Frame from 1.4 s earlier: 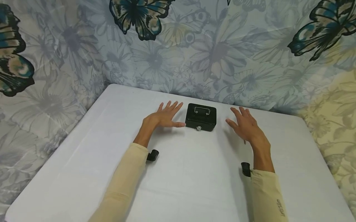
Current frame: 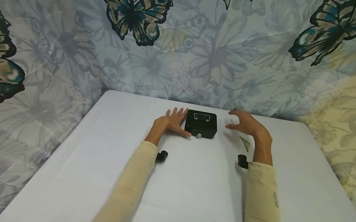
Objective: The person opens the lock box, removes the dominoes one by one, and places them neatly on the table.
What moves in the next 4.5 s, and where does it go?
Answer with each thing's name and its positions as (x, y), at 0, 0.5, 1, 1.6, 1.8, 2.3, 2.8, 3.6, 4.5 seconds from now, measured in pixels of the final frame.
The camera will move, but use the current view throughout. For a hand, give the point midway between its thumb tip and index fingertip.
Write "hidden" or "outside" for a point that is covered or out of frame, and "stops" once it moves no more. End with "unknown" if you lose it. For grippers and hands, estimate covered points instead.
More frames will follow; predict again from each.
right hand: (232, 120) (219, 131) (215, 129) (215, 129) (214, 128) (216, 129) (214, 127) (214, 125) (220, 125)

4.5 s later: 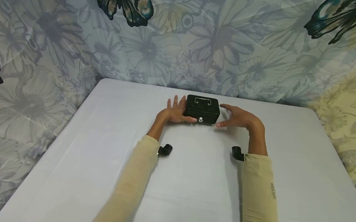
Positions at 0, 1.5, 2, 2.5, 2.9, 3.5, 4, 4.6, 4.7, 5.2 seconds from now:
small silver keys on a ring: hidden (249, 132) (248, 132) (249, 132) (245, 128) (233, 123) (221, 123) (209, 128) (206, 128) (201, 127)
right hand: (223, 114) (258, 130) (258, 130) (256, 131) (251, 128) (239, 125) (227, 126) (215, 131) (213, 130) (209, 130)

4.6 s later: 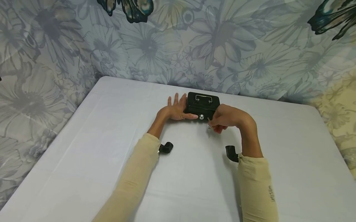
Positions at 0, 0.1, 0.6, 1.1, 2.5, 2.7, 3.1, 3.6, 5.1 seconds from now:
small silver keys on a ring: (210, 126) (207, 126) (202, 125) (202, 123) (199, 123) (199, 123) (199, 123) (199, 122) (198, 127)
right hand: (216, 129) (215, 129) (210, 128) (210, 127) (207, 125) (208, 126) (206, 125) (206, 125) (243, 111)

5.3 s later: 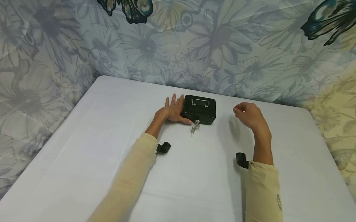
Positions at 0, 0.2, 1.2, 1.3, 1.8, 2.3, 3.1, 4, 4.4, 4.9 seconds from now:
right hand: (240, 110) (239, 110) (217, 111) (215, 110) (213, 109) (212, 109) (213, 109) (214, 102) (216, 96) (219, 88)

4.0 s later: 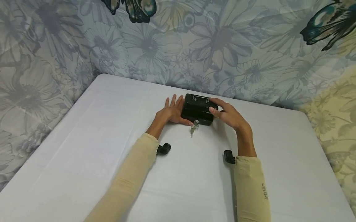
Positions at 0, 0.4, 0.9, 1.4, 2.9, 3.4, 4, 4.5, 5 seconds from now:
right hand: (214, 103) (216, 96) (220, 90) (219, 86) (222, 92) (227, 94) (232, 92) (229, 94) (219, 99)

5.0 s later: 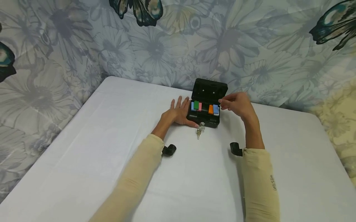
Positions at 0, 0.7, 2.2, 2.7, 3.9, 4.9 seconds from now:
blue domino: (216, 109) (216, 109) (216, 109) (215, 109) (214, 106) (226, 109)
right hand: (225, 100) (221, 103) (221, 104) (220, 106) (219, 105) (229, 104)

